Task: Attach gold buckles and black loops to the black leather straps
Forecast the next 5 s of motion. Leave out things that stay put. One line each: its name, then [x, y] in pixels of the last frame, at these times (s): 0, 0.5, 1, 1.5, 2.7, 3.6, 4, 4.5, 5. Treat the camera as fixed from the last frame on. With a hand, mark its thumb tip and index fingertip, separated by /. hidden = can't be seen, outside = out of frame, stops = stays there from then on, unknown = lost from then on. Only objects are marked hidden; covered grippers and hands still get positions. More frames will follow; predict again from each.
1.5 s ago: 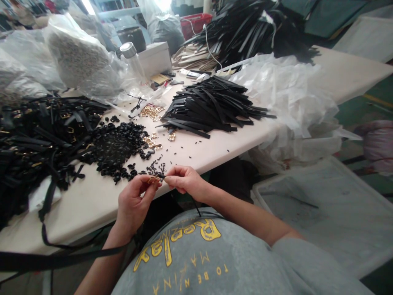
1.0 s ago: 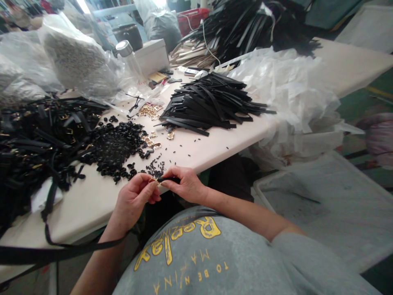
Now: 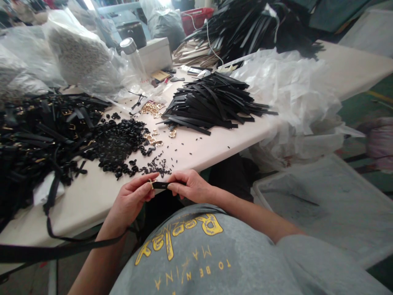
black leather strap: [163, 185] [164, 187] [167, 184] [164, 189] [165, 188] [151, 186] [150, 186] [154, 184] [161, 202]
gold buckle: [151, 184] [154, 185] [154, 183] [156, 189] [158, 185] [160, 183] [160, 186] [159, 183] [159, 193]
left hand: [152, 183]/[156, 175] [155, 184]/[153, 179] [152, 182]/[150, 175] [156, 186]/[154, 178] [157, 192]/[154, 187] [159, 186]/[156, 187] [154, 189]/[153, 188] [155, 187]/[150, 186] [158, 198]/[160, 192]
right hand: [167, 187]/[167, 189] [164, 193]/[161, 191] [166, 188]/[163, 191] [159, 193]/[158, 196] [161, 193]/[163, 198] [160, 190]/[161, 190] [159, 191]/[161, 193] [160, 184]/[164, 187] [161, 198]/[165, 198]

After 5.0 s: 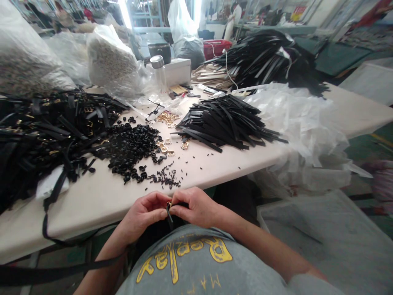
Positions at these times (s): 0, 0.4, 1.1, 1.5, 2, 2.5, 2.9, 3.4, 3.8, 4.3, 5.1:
black leather strap: [170, 216] [171, 201] [176, 158] [179, 159] [185, 154] [184, 147] [179, 153] [161, 152] [154, 162] [166, 185] [163, 172]
gold buckle: [169, 206] [170, 200] [170, 182] [172, 180] [180, 176] [190, 168] [183, 170] hidden hidden hidden [172, 189]
small black loop: hidden hidden hidden hidden hidden [158, 157] [154, 160] [158, 170] [163, 180] [171, 203] [169, 190]
left hand: [169, 212]/[170, 205] [171, 203]/[169, 204] [169, 184]/[169, 186] [172, 183]/[172, 183] [182, 180]/[181, 182] [159, 160]/[158, 161] [156, 158]/[150, 160] [159, 171]/[157, 172] [162, 182]/[156, 178] [171, 207]/[167, 200] [166, 193]/[164, 187]
right hand: [170, 211]/[174, 213] [174, 194]/[178, 196] [171, 187]/[162, 177] [170, 190]/[167, 176] [179, 176]/[172, 174] [189, 169]/[187, 176] [181, 172]/[187, 180] [165, 174]/[174, 182] [166, 185]/[173, 191] [177, 205]/[189, 207] [172, 195]/[172, 202]

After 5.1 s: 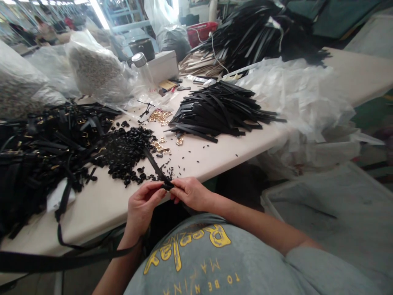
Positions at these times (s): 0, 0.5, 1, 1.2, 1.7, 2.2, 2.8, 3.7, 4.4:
black leather strap: [159, 170] [161, 171] [152, 174] [152, 177] [158, 175] [157, 175] [160, 171] [172, 171] [170, 168]
small black loop: [166, 187] [169, 189] [163, 189] [164, 191] [169, 194] [168, 196] [168, 197] [172, 195] [176, 195]
left hand: [163, 190]/[162, 185] [169, 192]/[170, 187] [159, 189]/[158, 188] [163, 191]/[158, 192] [166, 194]/[168, 191] [164, 196]/[166, 194] [165, 204]/[165, 199] [165, 203]/[171, 199] [173, 200]/[176, 194]
right hand: [170, 192]/[172, 198] [174, 196]/[170, 198] [166, 192]/[167, 194] [167, 194]/[167, 193] [172, 199]/[164, 199] [170, 200]/[160, 200] [176, 195]/[160, 192] [172, 185]/[161, 181] [170, 180]/[164, 185]

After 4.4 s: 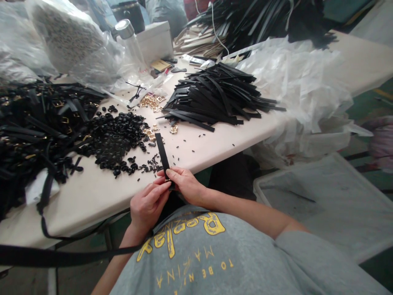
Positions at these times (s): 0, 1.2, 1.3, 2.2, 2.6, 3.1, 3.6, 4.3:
black leather strap: [163, 158] [155, 189] [154, 191] [162, 187] [166, 180] stops
left hand: [167, 190]/[170, 185] [149, 195]/[148, 195] [151, 195]/[149, 196] [141, 152]/[135, 140] [117, 162]/[118, 156] [128, 146]/[131, 148] [137, 148]/[141, 146] [144, 146]/[145, 148]
right hand: [163, 170]/[158, 176] [155, 195]/[148, 187] [155, 194]/[152, 193] [165, 186]/[168, 189] [167, 180]/[170, 183] stops

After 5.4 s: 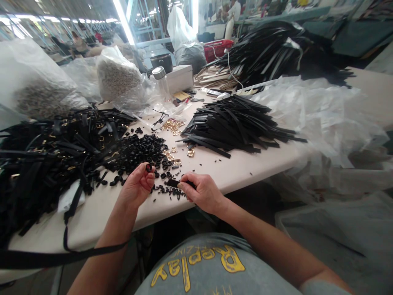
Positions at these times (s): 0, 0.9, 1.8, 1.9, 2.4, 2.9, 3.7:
black leather strap: [180, 184] [171, 190] [170, 195] [171, 195] [168, 195] [173, 215] [179, 245]
small black loop: [149, 168] [161, 187] [160, 193] [162, 195] [159, 195] [169, 214] [175, 243]
left hand: [148, 164]/[148, 165] [162, 195]/[157, 184] [156, 190]/[157, 186] [158, 193]/[156, 188] [152, 194]/[156, 187] [167, 216]/[164, 210] [174, 245]/[173, 241]
right hand: [179, 185]/[180, 189] [168, 191]/[178, 198] [169, 196]/[174, 201] [168, 197]/[173, 202] [167, 196]/[171, 201] [173, 219]/[183, 222] [183, 251]/[195, 255]

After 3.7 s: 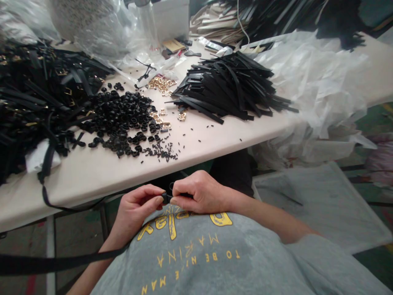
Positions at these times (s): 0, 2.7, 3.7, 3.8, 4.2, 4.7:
black leather strap: [168, 197] [198, 220] [139, 166] [149, 163] [153, 161] [141, 166]
gold buckle: hidden hidden hidden hidden [173, 172] [180, 167]
small black loop: [165, 196] hidden hidden hidden hidden [169, 168]
right hand: [172, 201]/[183, 204] [179, 211]/[173, 205] [164, 188]/[159, 166] [171, 168]/[160, 161] [178, 165]/[166, 165] [174, 171]/[175, 166]

